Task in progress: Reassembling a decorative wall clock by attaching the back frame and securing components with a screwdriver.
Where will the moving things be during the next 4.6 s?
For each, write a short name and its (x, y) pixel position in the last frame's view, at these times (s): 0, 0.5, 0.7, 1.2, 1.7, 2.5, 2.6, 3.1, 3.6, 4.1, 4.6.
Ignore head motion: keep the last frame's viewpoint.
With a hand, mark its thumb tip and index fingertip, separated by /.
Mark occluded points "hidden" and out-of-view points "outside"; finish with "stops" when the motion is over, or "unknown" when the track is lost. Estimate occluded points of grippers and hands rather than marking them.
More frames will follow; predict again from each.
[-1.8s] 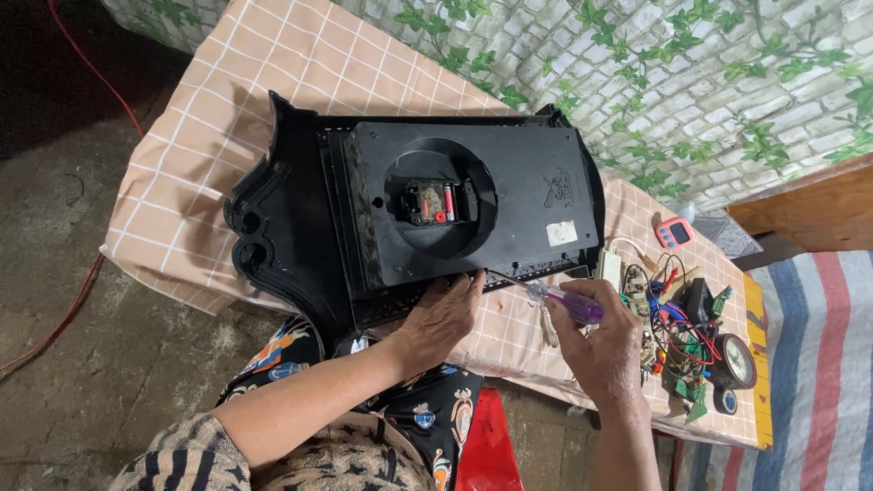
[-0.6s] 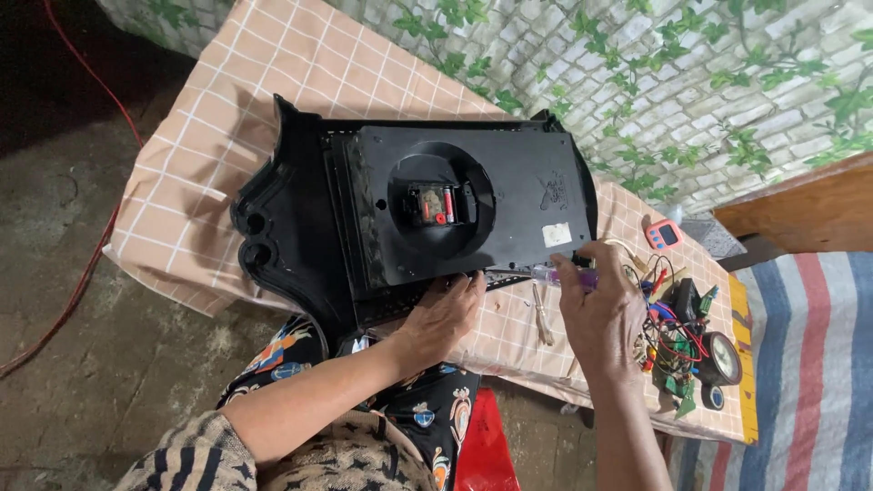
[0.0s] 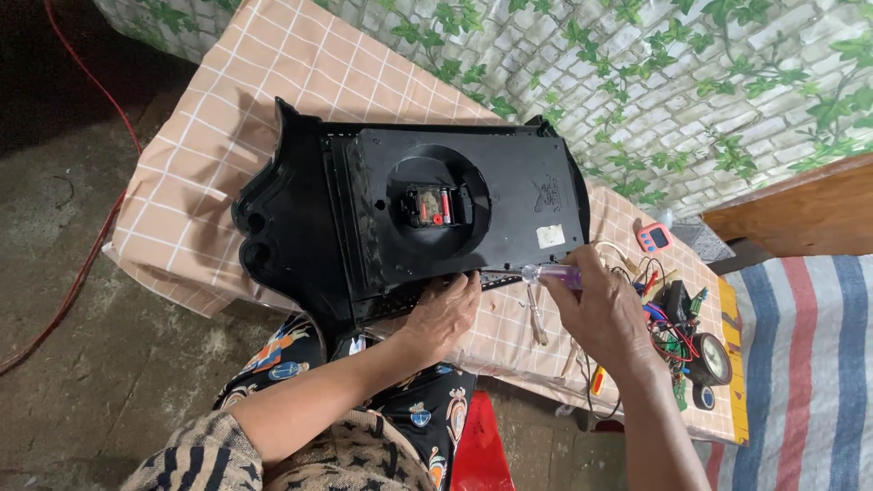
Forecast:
left hand: (462, 321)/(478, 284) (515, 285)/(521, 255) (531, 280)/(538, 268) (520, 285)/(532, 273) (521, 280)/(532, 273) (519, 282)/(535, 270) (517, 279)/(533, 269) (520, 282)/(535, 270) (518, 283)/(529, 275) stops
right hand: (548, 282)/(566, 270) (544, 259)/(577, 276) (544, 257)/(578, 274) (548, 289)/(564, 274) (564, 296)/(561, 264) (554, 290)/(552, 269) (549, 282)/(555, 265) (561, 297)/(561, 269) (546, 279)/(566, 274) (543, 284)/(567, 274) (553, 285)/(555, 274)

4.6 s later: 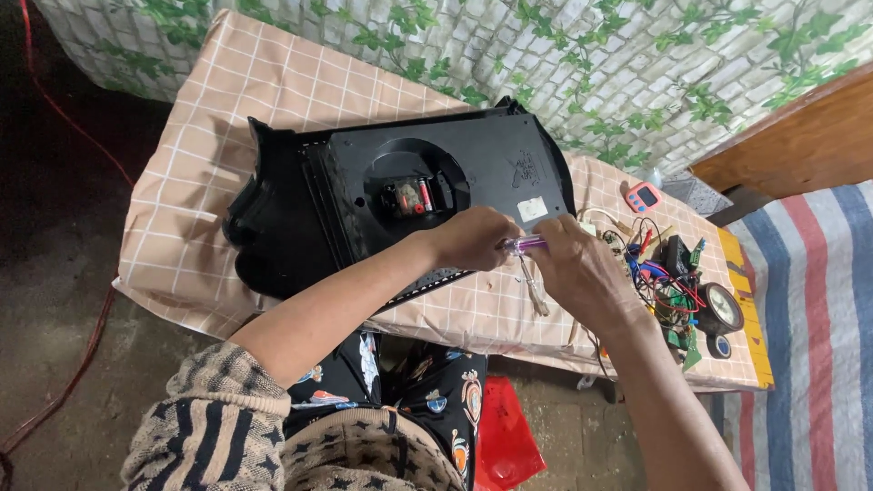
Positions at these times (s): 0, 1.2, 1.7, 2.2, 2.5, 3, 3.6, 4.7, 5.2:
right hand: (535, 247)/(536, 237) (533, 262)/(538, 238) (535, 244)/(554, 245) (547, 261)/(545, 237) (541, 253)/(552, 237) (543, 261)/(545, 238) (540, 265)/(538, 239) (538, 267)/(543, 244) (531, 265)/(548, 231)

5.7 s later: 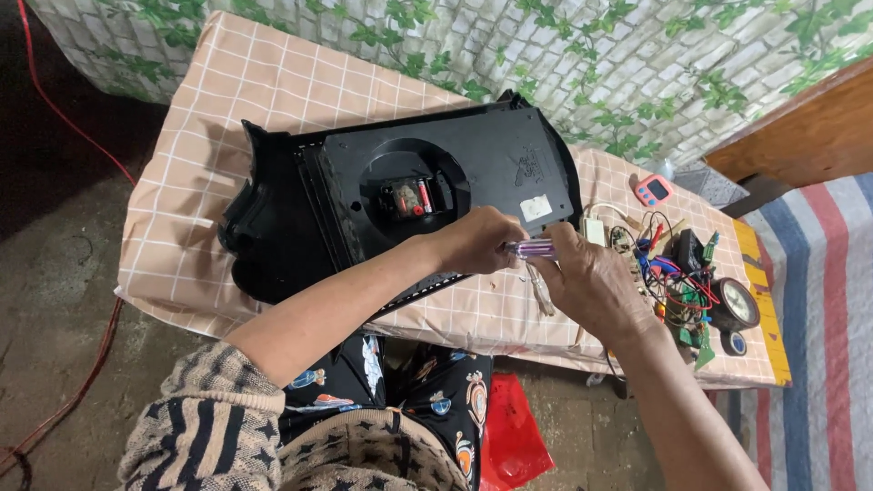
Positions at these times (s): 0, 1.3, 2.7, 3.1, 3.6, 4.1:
black decorative wall clock: (409, 206) (409, 206) (429, 208) (431, 203) (438, 209) (427, 214)
purple-handled screwdriver: (522, 248) (520, 247) (571, 318) (568, 315) (568, 326) (568, 326)
left hand: (513, 260)/(519, 255) (510, 259)/(516, 253) (391, 284)/(376, 231) (400, 268)/(375, 217) (398, 274)/(368, 215) (377, 176)/(319, 130)
right hand: (541, 261)/(554, 239) (530, 253)/(545, 239) (565, 348)/(578, 341) (556, 336)/(577, 330) (544, 320)/(556, 311) (506, 254)/(519, 252)

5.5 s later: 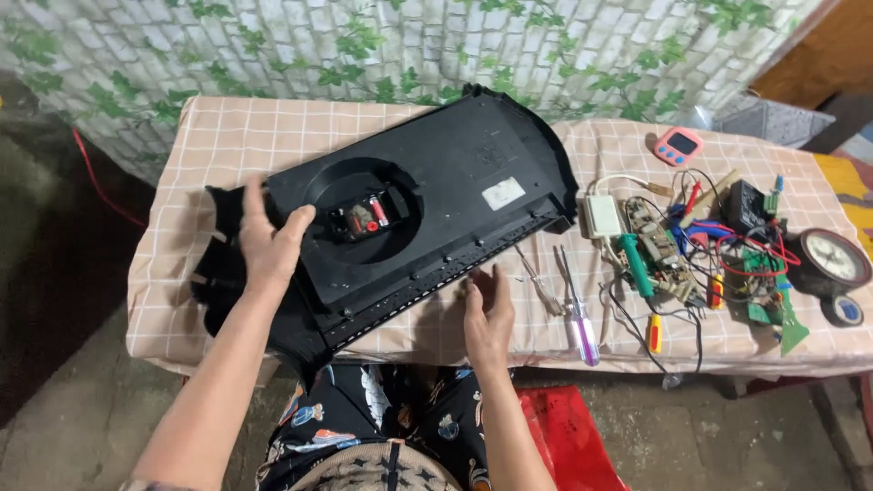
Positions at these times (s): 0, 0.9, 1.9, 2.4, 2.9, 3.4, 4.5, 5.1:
black decorative wall clock: (382, 222) (410, 216) (389, 220) stops
left hand: (308, 209)/(259, 175) (469, 250)/(492, 188) (328, 321)/(289, 258) (316, 301)/(311, 284) (316, 308)/(314, 293) (317, 314)/(315, 299) (314, 313)/(309, 312) (297, 174)/(262, 170)
right hand: (470, 290)/(493, 263) (449, 275)/(460, 269) (409, 336)/(412, 317) (348, 342)/(353, 322) (350, 341)/(353, 319) (351, 340)/(352, 317) (387, 321)/(385, 293) (530, 234)/(553, 210)

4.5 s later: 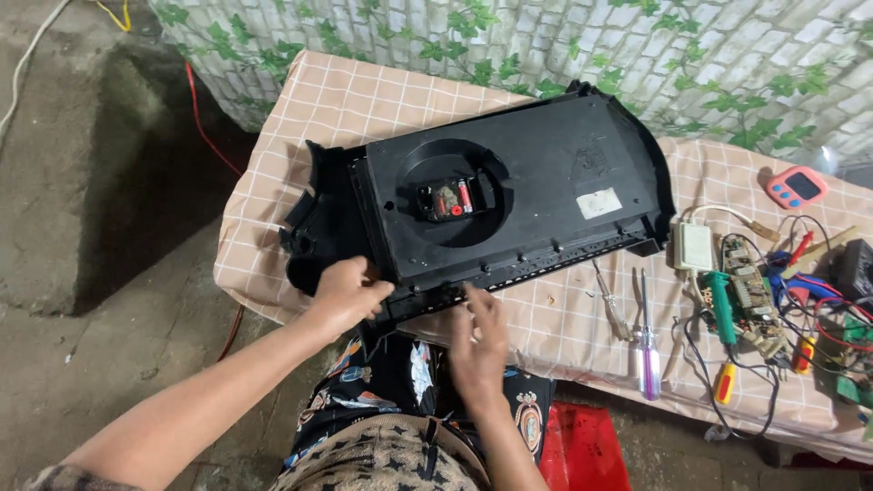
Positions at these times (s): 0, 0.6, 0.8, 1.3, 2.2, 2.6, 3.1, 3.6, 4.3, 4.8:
left hand: (385, 285)/(379, 283) (405, 146)/(366, 136) (398, 156)/(380, 140) (397, 153)/(383, 140) (437, 205)/(418, 162) (438, 204)/(417, 164) (405, 189)/(359, 149) (365, 146)/(353, 130) (400, 135)/(380, 161) (400, 146)/(394, 133)
right hand: (459, 309)/(462, 281) (615, 250)/(648, 230) (606, 243)/(634, 222) (604, 275)/(629, 251) (555, 239)/(560, 246) (563, 249)/(563, 246) (553, 262)/(576, 262) (557, 257)/(571, 254) (568, 256)/(570, 256) (545, 256)/(557, 252)

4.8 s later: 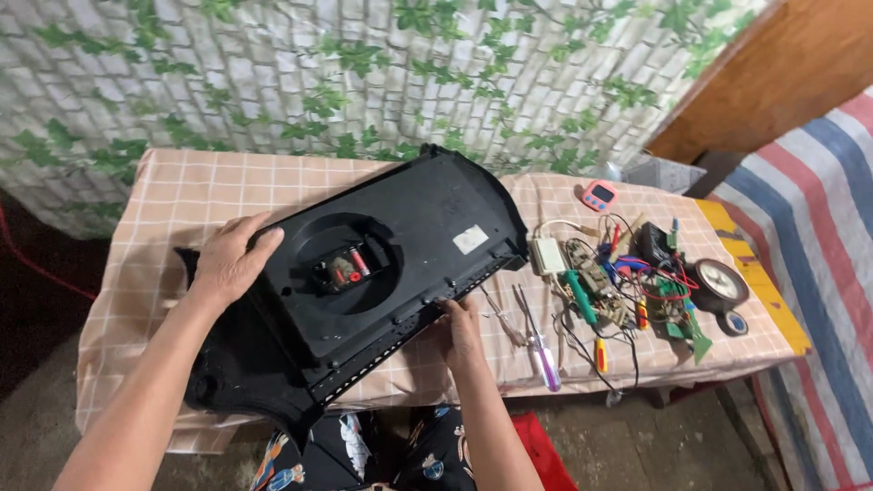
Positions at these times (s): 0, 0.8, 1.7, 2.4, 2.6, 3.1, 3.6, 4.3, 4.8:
black decorative wall clock: (357, 276) (363, 280) (353, 262) stops
left hand: (278, 229)/(270, 215) (286, 251)/(258, 214) (339, 338)/(328, 310) (362, 323)/(360, 301) (362, 325)/(361, 304) (372, 316)/(372, 297) stops
right hand: (440, 298)/(449, 292) (485, 335)/(492, 316) (481, 315)/(476, 310) (407, 306)/(403, 309) (404, 303)/(406, 312) (390, 311)/(391, 315) (397, 305)/(401, 313) stops

